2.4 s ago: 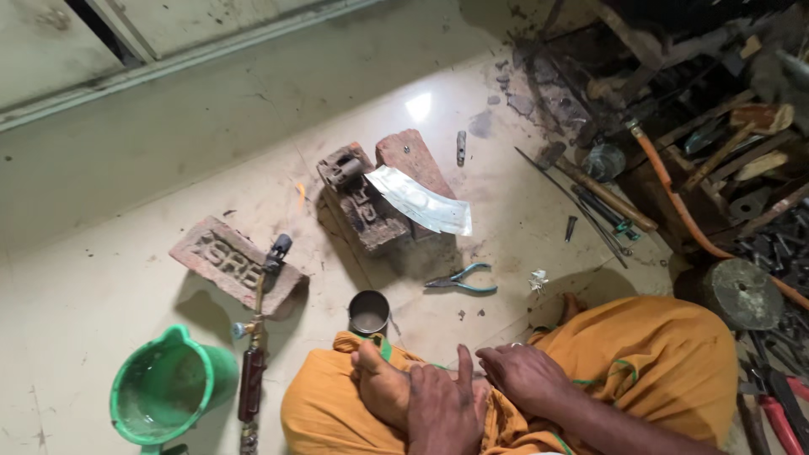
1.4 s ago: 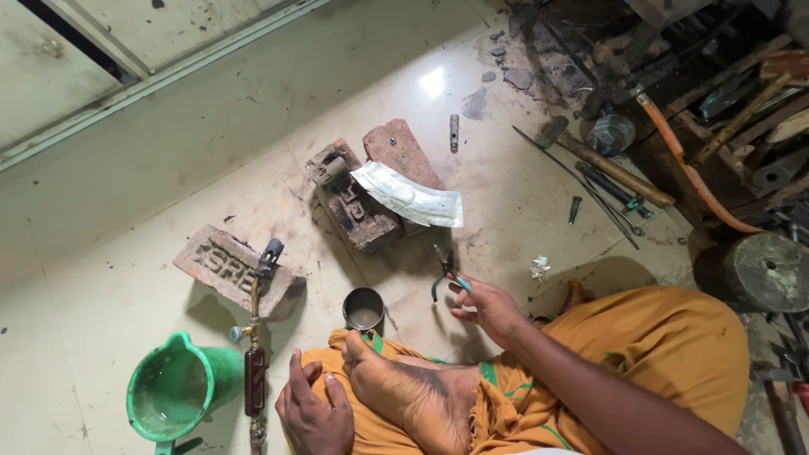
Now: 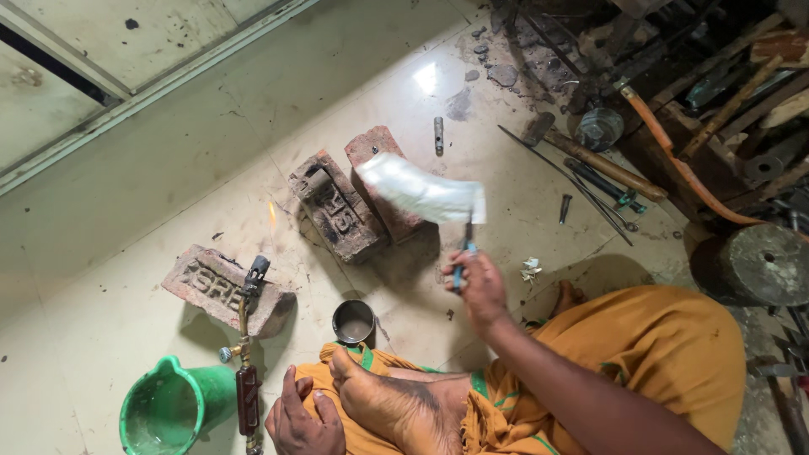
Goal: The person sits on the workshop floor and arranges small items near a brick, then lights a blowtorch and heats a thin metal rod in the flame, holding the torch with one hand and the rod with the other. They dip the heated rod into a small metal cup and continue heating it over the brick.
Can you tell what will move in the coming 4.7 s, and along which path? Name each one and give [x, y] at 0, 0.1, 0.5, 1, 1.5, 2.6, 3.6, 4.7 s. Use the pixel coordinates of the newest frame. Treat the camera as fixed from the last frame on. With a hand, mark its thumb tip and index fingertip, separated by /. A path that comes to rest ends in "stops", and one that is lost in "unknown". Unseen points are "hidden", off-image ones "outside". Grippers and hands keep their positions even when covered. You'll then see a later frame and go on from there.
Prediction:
blue-handled pliers: [466, 245] [495, 224] [527, 192] [514, 188] stops
curved silver metal sheet: [421, 193] [462, 170] [508, 142] stops
plain red brick: [389, 190] [389, 190] [389, 190] [389, 190] [379, 185] [388, 234] [403, 237] [401, 233]
short dark bolt: [564, 207] [564, 207] [564, 207] [564, 207] [564, 207] [564, 207] [564, 207] [550, 225]
left hand: [318, 394]/[290, 367] [318, 395]/[290, 368] [318, 397]/[291, 369] [320, 398]/[293, 369] [321, 399]/[297, 370] [325, 395]/[297, 366] [323, 400]/[301, 374] [402, 280]/[327, 252]
right hand: [466, 254]/[457, 258] [491, 237]/[484, 244] [529, 183]/[520, 192] [535, 195]/[557, 187] [392, 243]/[412, 169] [413, 283]/[414, 228] [517, 298]/[511, 278] [558, 221]/[554, 218]

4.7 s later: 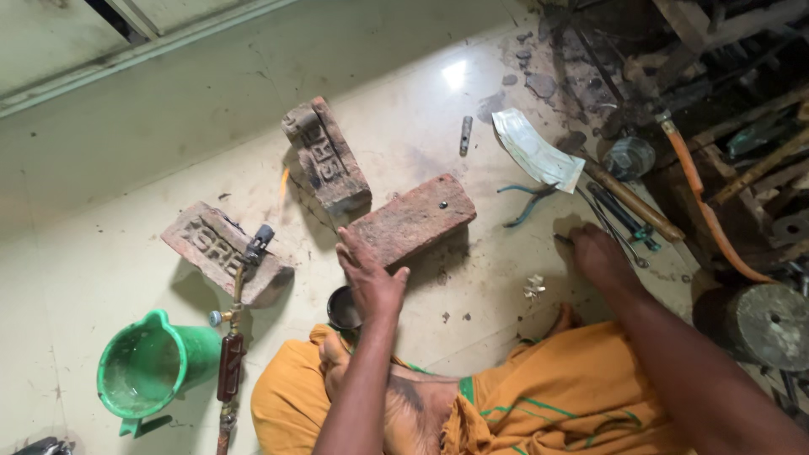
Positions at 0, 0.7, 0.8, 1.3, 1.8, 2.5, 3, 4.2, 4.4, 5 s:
short dark bolt: [564, 240] [460, 240] [456, 244] stops
small steel cup: [343, 307] [343, 307] [343, 307] [343, 307] [343, 307] [343, 307] [343, 307] [343, 307] [343, 307] [407, 297]
bunch of silver clippings: [533, 287] [533, 287] [533, 287] [533, 287] [533, 287] [533, 287] [507, 274] [502, 272] [502, 274] [510, 274]
left hand: [405, 269]/[335, 228] [393, 263]/[317, 212] [393, 264]/[319, 216] [359, 281]/[301, 245] [280, 354]/[223, 331] [289, 349]/[241, 315] [291, 349]/[242, 311] [297, 343]/[268, 313] [323, 305]/[314, 292] [383, 290]/[379, 280]
right hand: [572, 238]/[568, 234] [459, 253]/[468, 235] [461, 255]/[477, 233] [582, 311]/[577, 290] [531, 305]/[540, 277] [521, 267]/[513, 256] [514, 263]/[507, 255] [512, 277]/[513, 268] [513, 279]/[518, 271] [517, 276]/[522, 266]

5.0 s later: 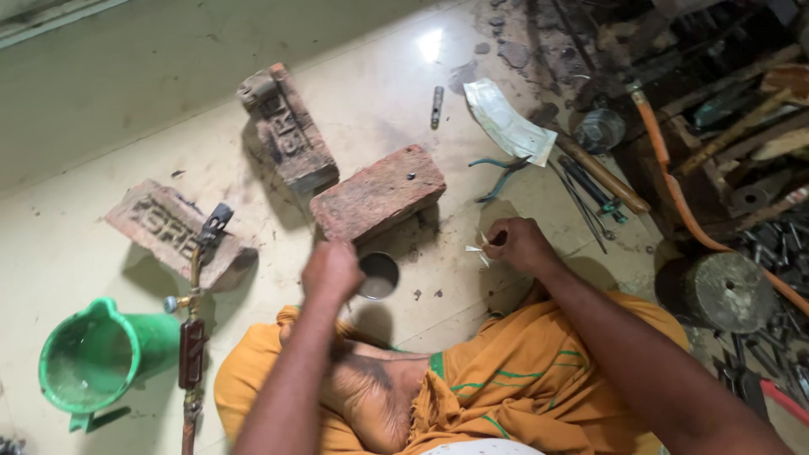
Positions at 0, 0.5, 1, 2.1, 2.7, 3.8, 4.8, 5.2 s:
small steel cup: [375, 274] [426, 263] stops
long metal tweezers: [585, 215] [585, 215] [568, 194] [580, 186] [518, 259] [457, 256] [442, 288] [444, 268]
bunch of silver clippings: [480, 249] [475, 257] [475, 257] [475, 257] [475, 257] [433, 257] [413, 281] [422, 260]
left hand: [352, 268]/[348, 258] [409, 268]/[392, 268] [231, 320]/[216, 307] [243, 339]/[231, 326] [246, 338]/[235, 325] stops
right hand: [487, 251]/[492, 240] [501, 245]/[490, 236] [583, 212]/[586, 217] [594, 203]/[599, 196] [537, 266]/[535, 254] [483, 256]/[479, 257] [477, 292]/[471, 285] [470, 271]/[463, 264]

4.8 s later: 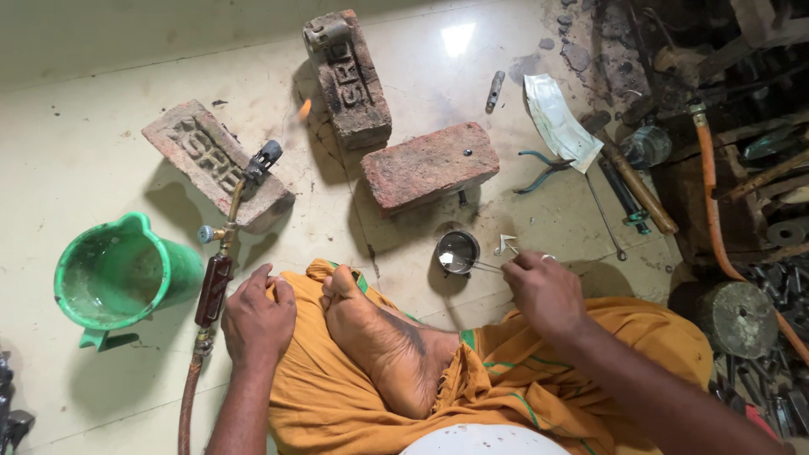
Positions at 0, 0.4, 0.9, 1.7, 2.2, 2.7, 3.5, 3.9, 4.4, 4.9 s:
long metal tweezers: [485, 267] [483, 249] [485, 245] [490, 242] [476, 233] [504, 218] [546, 242] [536, 258] [538, 250] [523, 252]
bunch of silver clippings: [446, 258] [454, 240] [458, 235] [458, 233] [456, 230] [462, 188] [424, 163] stops
right hand: [510, 278]/[505, 271] [502, 258]/[494, 250] [505, 256]/[500, 250] [515, 259]/[508, 250] [507, 252]/[499, 248] [518, 229]/[515, 224] [568, 254]/[569, 246] [560, 270]/[558, 264] [560, 263]/[560, 255] [541, 267]/[542, 263]

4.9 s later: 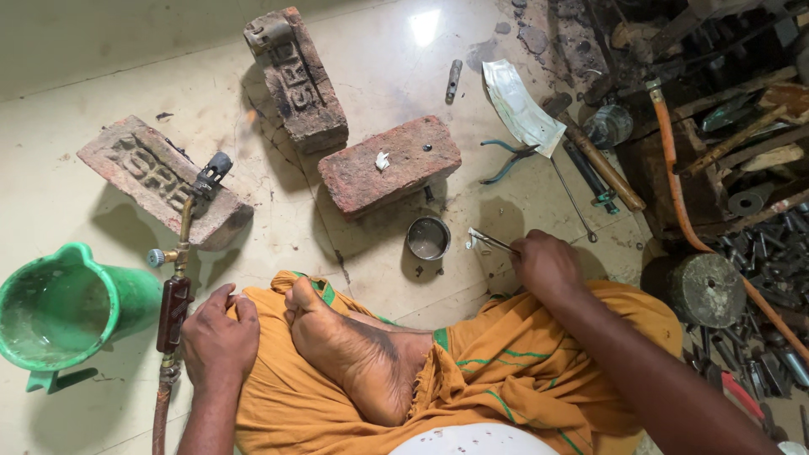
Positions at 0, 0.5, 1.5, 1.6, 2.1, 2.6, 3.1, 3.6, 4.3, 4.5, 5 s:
long metal tweezers: [494, 241] [502, 237] [490, 240] [473, 242] [451, 240] [457, 238] [434, 174] [529, 222] [510, 223] [467, 250] [457, 244]
small silver clipping: [471, 240] [471, 240] [464, 229] [438, 234] [421, 233] [431, 229] [389, 165] hidden hidden hidden hidden
small silver clipping: hidden [499, 204] [499, 204] [499, 204] [499, 204] [499, 204] [499, 204] [499, 204] [488, 209] [437, 242] [426, 229]
right hand: [513, 254]/[514, 250] [523, 250]/[524, 241] [511, 258]/[514, 248] [499, 259]/[495, 250] [467, 251]/[468, 246] [478, 255]/[475, 244] [452, 197]/[452, 183] [548, 241]/[549, 229] [525, 238]/[528, 229] [492, 263]/[487, 252] [477, 254]/[475, 245]

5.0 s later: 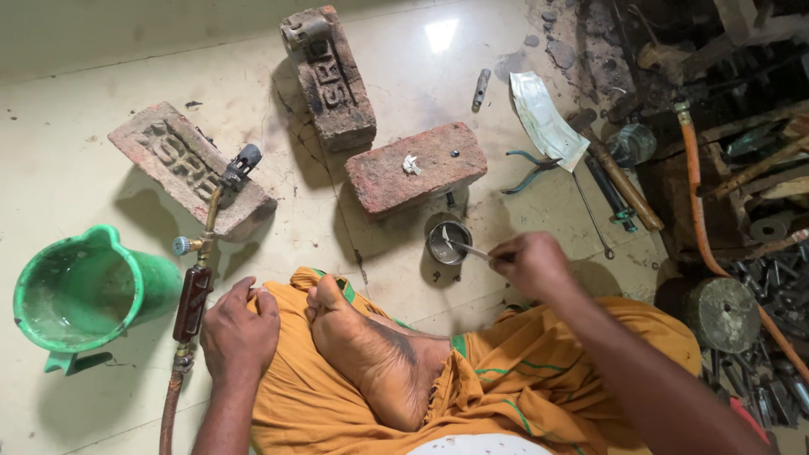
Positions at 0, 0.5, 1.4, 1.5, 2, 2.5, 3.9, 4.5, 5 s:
long metal tweezers: [475, 252] [459, 174] [545, 268] [546, 265] [458, 256] [441, 178] [471, 255] [445, 185] [520, 257]
small silver clipping: [445, 234] [415, 168] hidden hidden hidden hidden hidden hidden hidden
right hand: [495, 262]/[492, 254] [477, 194]/[479, 184] [568, 282]/[567, 280] [565, 279]/[565, 270] [481, 264]/[479, 263] [461, 194]/[461, 185] [492, 262]/[488, 259] [470, 205]/[469, 196] [539, 269]/[540, 260]

